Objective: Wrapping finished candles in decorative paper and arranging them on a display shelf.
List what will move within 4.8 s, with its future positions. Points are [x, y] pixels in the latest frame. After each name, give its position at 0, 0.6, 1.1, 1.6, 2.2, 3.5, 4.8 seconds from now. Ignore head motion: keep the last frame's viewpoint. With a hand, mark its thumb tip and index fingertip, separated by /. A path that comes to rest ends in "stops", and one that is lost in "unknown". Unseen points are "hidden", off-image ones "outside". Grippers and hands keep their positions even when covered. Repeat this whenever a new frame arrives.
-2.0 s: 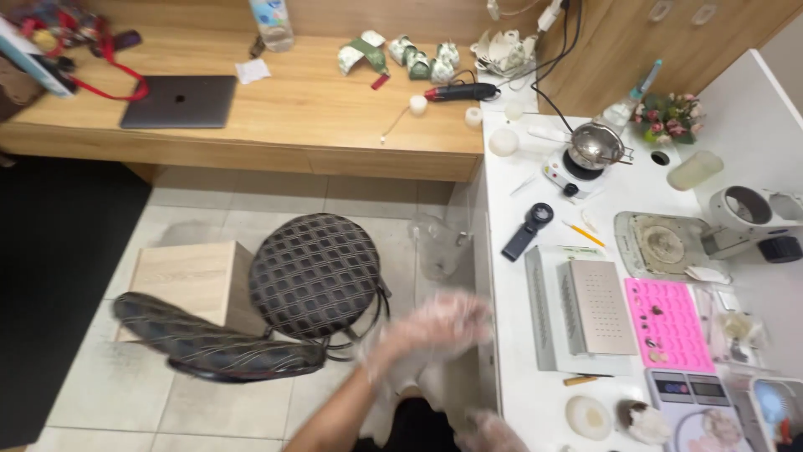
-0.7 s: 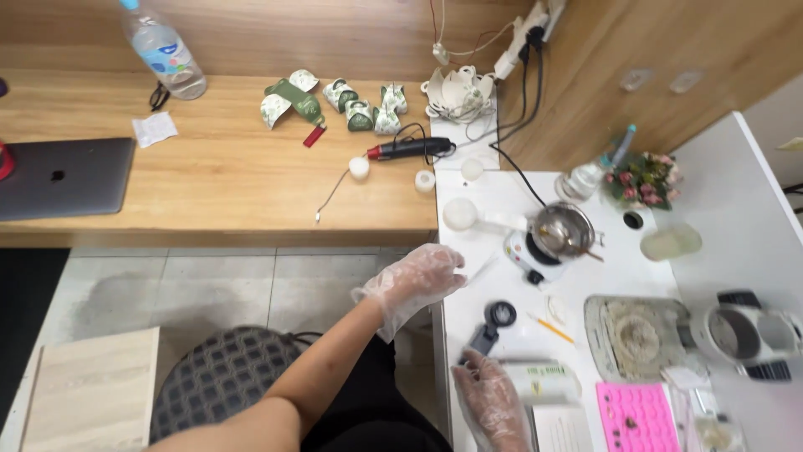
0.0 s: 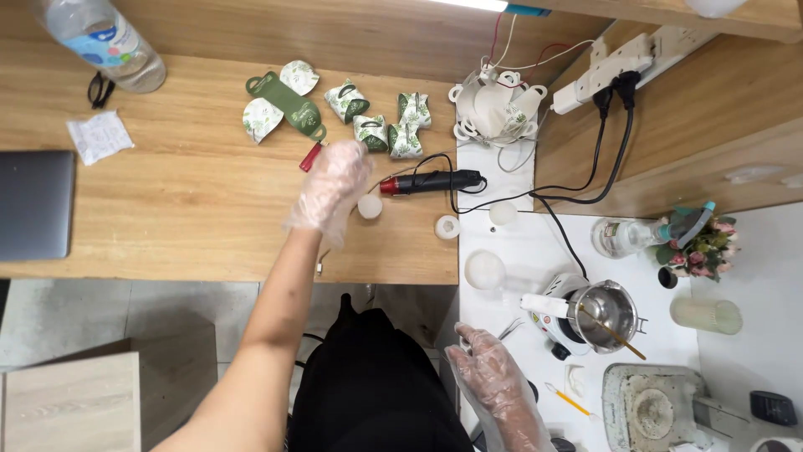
green and white leaf-print gift box: [370, 132] [377, 131] [563, 446] outside outside outside outside
left hand: [369, 160]/[360, 159] [376, 146]/[377, 145] [548, 445]/[575, 440] outside outside outside outside
right hand: [451, 349]/[461, 326] [464, 357]/[478, 343] [525, 439]/[562, 427] outside outside outside outside

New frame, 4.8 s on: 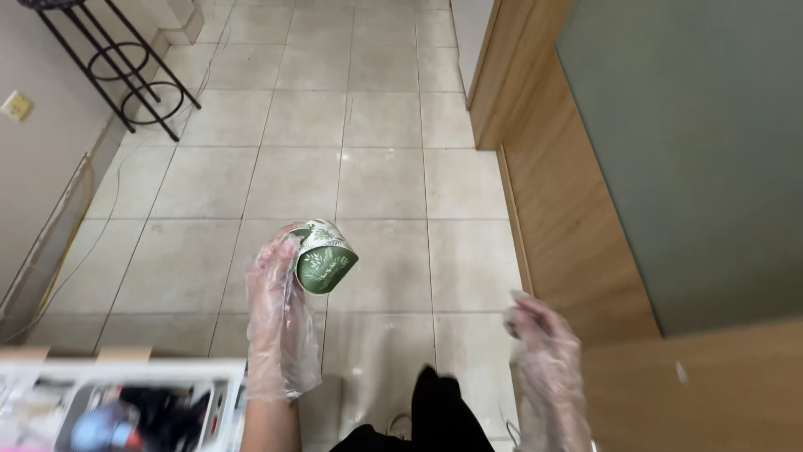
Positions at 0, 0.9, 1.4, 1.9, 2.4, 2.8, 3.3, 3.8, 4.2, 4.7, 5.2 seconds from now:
green and white leaf-print gift box: [322, 256] outside outside outside outside outside outside outside hidden hidden hidden
left hand: [291, 243]/[296, 229] outside outside outside outside outside outside outside outside [490, 18]/[489, 27] [524, 93]/[521, 102]
right hand: [516, 308]/[517, 295] outside outside outside outside outside outside outside outside outside [403, 64]/[396, 81]

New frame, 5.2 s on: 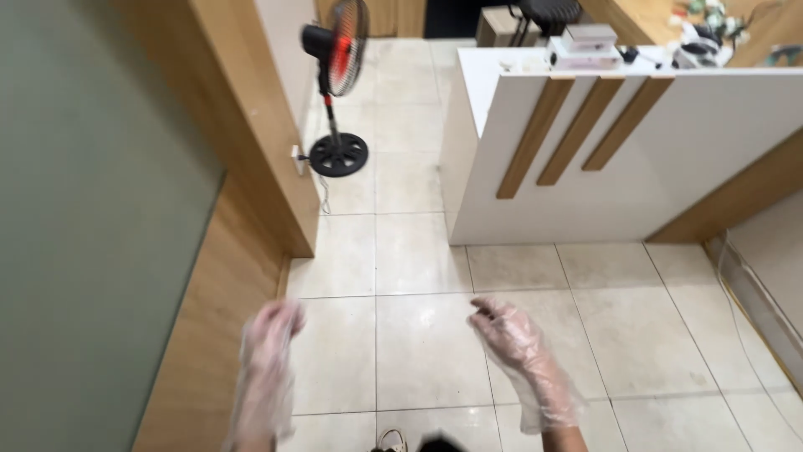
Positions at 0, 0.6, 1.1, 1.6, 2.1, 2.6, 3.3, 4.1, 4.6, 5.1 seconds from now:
green and white leaf-print gift box: hidden hidden hidden [712, 15] [712, 15] [712, 15] [712, 15] [709, 32] outside outside
left hand: [290, 307]/[294, 306] [353, 131]/[354, 137] [359, 7]/[360, 14] outside outside outside outside [720, 24]/[711, 27] outside outside
right hand: [471, 318]/[474, 303] [438, 123]/[440, 121] [408, 32]/[411, 36] [455, 23]/[457, 28] [484, 4]/[487, 9] [512, 35]/[515, 45] [590, 14]/[594, 24] [647, 7]/[647, 18] [649, 13]/[652, 23] outside

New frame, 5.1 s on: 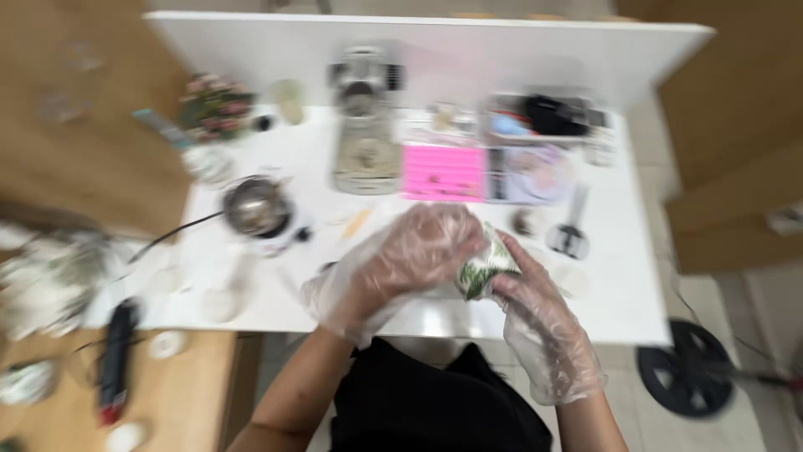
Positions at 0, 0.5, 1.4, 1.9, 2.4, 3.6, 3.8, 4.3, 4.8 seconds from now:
green and white leaf-print gift box: [486, 265] outside outside outside outside outside outside outside outside
left hand: [480, 250]/[478, 238] outside outside outside outside outside outside outside outside
right hand: [493, 277]/[486, 233] outside outside outside outside outside outside outside outside

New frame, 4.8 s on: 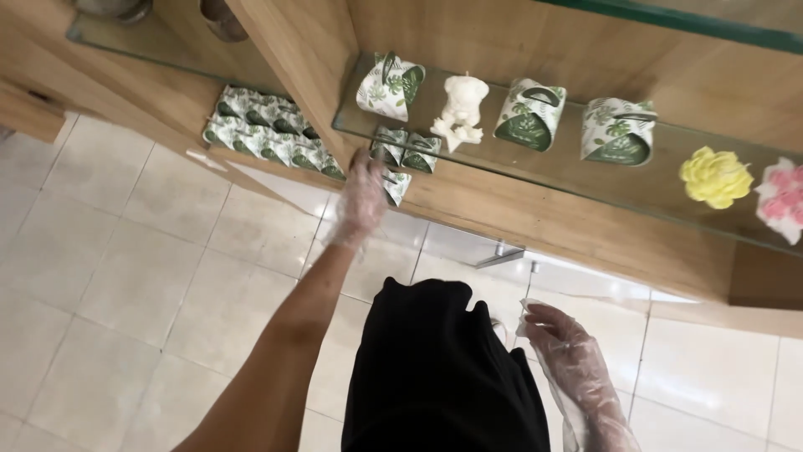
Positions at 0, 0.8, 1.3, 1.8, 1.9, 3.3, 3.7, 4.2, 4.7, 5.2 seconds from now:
green and white leaf-print gift box: [394, 187] [379, 180] [379, 180] hidden hidden hidden hidden hidden hidden hidden
left hand: [393, 175]/[394, 161] [403, 223]/[408, 186] [632, 358]/[638, 305] outside outside outside unknown
right hand: [523, 332]/[525, 311] [502, 343]/[511, 322] outside outside outside outside outside outside outside unknown

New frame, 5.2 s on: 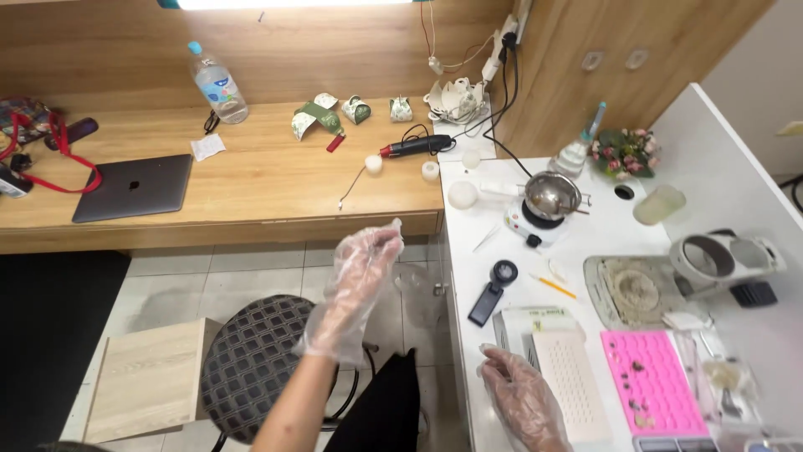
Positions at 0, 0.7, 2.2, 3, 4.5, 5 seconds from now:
green and white leaf-print gift box: [400, 109] [399, 106] outside outside outside outside
left hand: [400, 239]/[400, 236] [398, 91]/[397, 101] outside outside outside outside
right hand: [485, 369]/[489, 350] [514, 341]/[519, 328] outside unknown

